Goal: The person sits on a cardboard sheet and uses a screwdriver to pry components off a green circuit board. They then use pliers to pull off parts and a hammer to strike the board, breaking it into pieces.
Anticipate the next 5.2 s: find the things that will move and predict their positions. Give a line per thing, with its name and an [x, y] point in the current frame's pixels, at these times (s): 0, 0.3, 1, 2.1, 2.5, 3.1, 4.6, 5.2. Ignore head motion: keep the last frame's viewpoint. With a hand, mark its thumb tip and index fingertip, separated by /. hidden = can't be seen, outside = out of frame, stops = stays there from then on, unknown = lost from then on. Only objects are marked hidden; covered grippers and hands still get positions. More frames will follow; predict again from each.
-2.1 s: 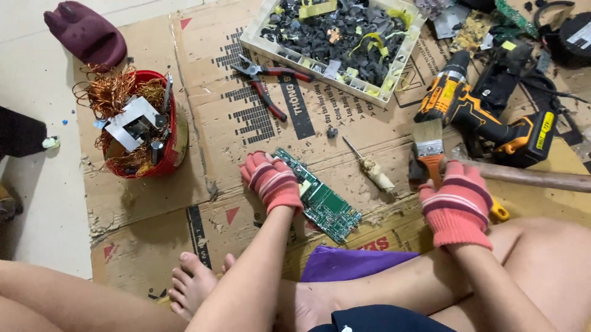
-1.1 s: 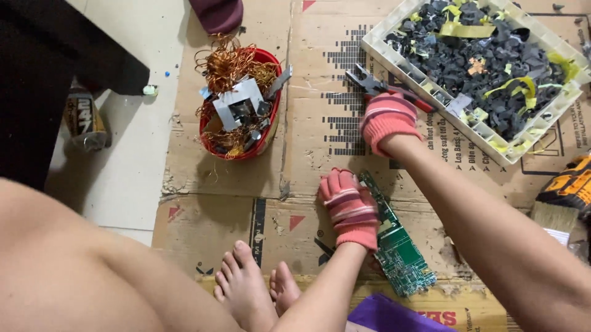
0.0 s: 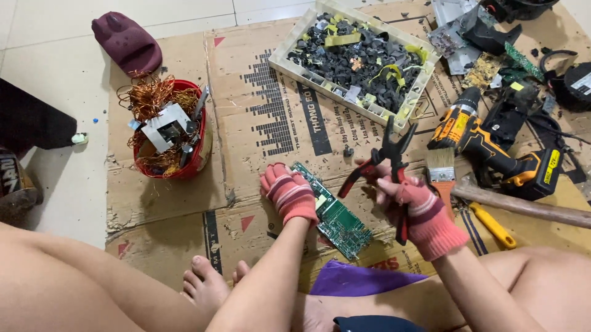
red and black pliers: [388, 171] [362, 182] [340, 190] [335, 191] [339, 193] [261, 136] [398, 161] [398, 161]
screwdriver with beige handle: [377, 175] [377, 175] [377, 175] [377, 175] [377, 175] [377, 175] [370, 190] [344, 187]
right hand: [374, 181]/[378, 191] [358, 194]/[361, 204] [355, 210]/[360, 203] [345, 210]/[355, 212] [345, 204]/[353, 213] [263, 157]/[268, 163] [371, 203]/[375, 184] [341, 185]/[341, 180]

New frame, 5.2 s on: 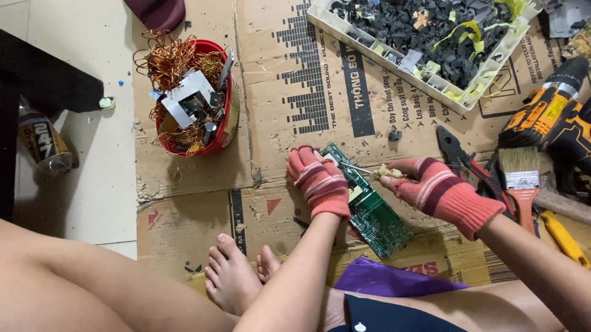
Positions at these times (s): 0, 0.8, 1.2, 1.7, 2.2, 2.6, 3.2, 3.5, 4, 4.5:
screwdriver with beige handle: [383, 172] [381, 170] [380, 169] [388, 167] [382, 169] [383, 168] [380, 168] [379, 172] [387, 162] [380, 156]
right hand: [385, 182]/[384, 173] [381, 180]/[379, 174] [372, 179]/[372, 174] [379, 179]/[381, 173] [376, 178]/[377, 175] [378, 179]/[377, 167] [383, 179]/[376, 165] [384, 177]/[382, 176] [387, 172]/[382, 166] [379, 162]/[376, 158]

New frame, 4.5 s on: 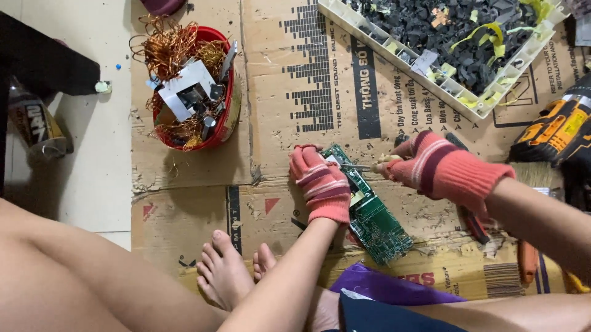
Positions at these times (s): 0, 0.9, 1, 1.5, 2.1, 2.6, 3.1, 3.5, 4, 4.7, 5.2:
screwdriver with beige handle: [386, 164] [373, 164] [372, 160] [371, 164] [348, 175] [375, 182] [375, 181] [374, 171] [400, 180] [384, 154] [354, 155]
right hand: [385, 173]/[381, 167] [377, 178]/[373, 167] [370, 175]/[368, 166] [365, 181]/[367, 169] [358, 204]/[368, 184] [373, 192]/[378, 176] [373, 193]/[378, 179] [373, 184]/[375, 171] [391, 199]/[401, 183] [381, 163]/[381, 165] [352, 168]/[373, 175]

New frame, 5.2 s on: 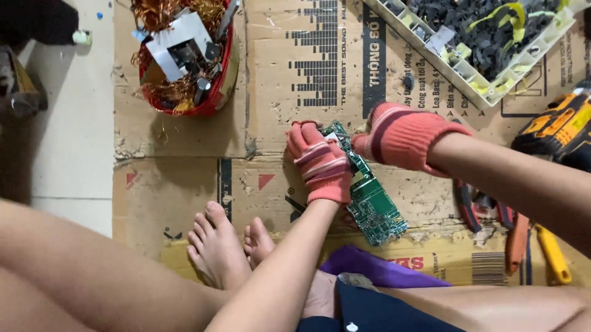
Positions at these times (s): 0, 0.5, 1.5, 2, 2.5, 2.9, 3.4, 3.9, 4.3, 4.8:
green circuit board: [365, 184] [365, 184] [358, 183] [358, 188] [337, 188] stops
screwdriver with beige handle: [359, 131] [415, 131] [496, 246] [457, 242] [413, 223] [427, 196] [422, 169] [405, 172] [399, 170] [383, 169]
left hand: [329, 144]/[317, 132] [300, 136]/[298, 132] [415, 195]/[372, 141] [386, 223]/[378, 172] [348, 166]/[349, 150] [351, 175]/[350, 154] stops
right hand: [356, 145]/[378, 154] [408, 132]/[410, 140] [504, 269]/[505, 245] [466, 262]/[466, 241] [410, 241]/[417, 216] [427, 206]/[427, 187] [414, 182]/[409, 155] [402, 163]/[398, 143] [402, 165]/[397, 149] [387, 174]/[382, 163]

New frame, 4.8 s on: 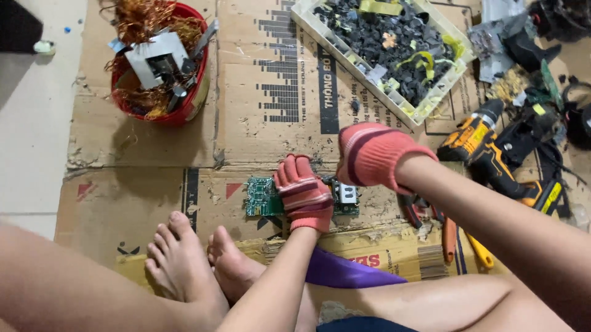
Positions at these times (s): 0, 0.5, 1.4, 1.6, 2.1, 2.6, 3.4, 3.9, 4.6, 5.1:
screwdriver with beige handle: [340, 170] [353, 170] [343, 172] [345, 167] [350, 157] [355, 160] [354, 153] [338, 131] [344, 149] [346, 153]
wooden-handled hammer: [507, 227] [507, 227] [507, 227] [507, 227] [507, 227] [517, 239] [579, 273] [494, 285] [449, 257] [458, 269]
left hand: [312, 178]/[308, 161] [311, 175]/[307, 161] [333, 188]/[323, 166] [377, 191]/[358, 163] [386, 155]/[364, 147] [387, 158]/[368, 151] [385, 157]/[369, 148] [368, 138]/[351, 127] [380, 155]/[358, 149] [367, 158]/[358, 147]
right hand: [343, 172]/[339, 166] [355, 187]/[350, 184] [343, 173]/[345, 163] [341, 158]/[342, 128] [453, 231]/[460, 219] [479, 240]/[486, 217] outside [549, 302]/[524, 275] [444, 281]/[489, 231] outside/[493, 290]

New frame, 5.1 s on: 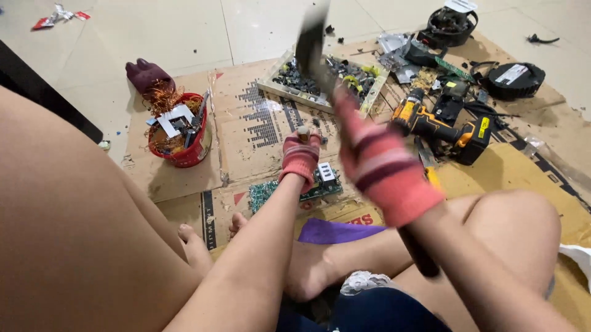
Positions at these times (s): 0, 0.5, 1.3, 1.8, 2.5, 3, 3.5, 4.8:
wooden-handled hammer: [362, 134] [349, 171] [360, 128] [357, 135] [360, 165] [368, 140] [358, 152] [348, 157]
left hand: [316, 131]/[311, 130] [318, 134]/[311, 137] [323, 136]/[318, 132] [306, 136]/[306, 131] [317, 139]/[313, 135] [327, 139]/[320, 138] [327, 140]/[321, 138] [322, 140]/[314, 139]
right hand: [342, 142]/[336, 93] [315, 163]/[310, 122] [345, 103]/[353, 49] [338, 115]/[343, 112] [334, 144]/[346, 150] [341, 131]/[350, 134] [328, 158]/[342, 150] [329, 154]/[336, 150]

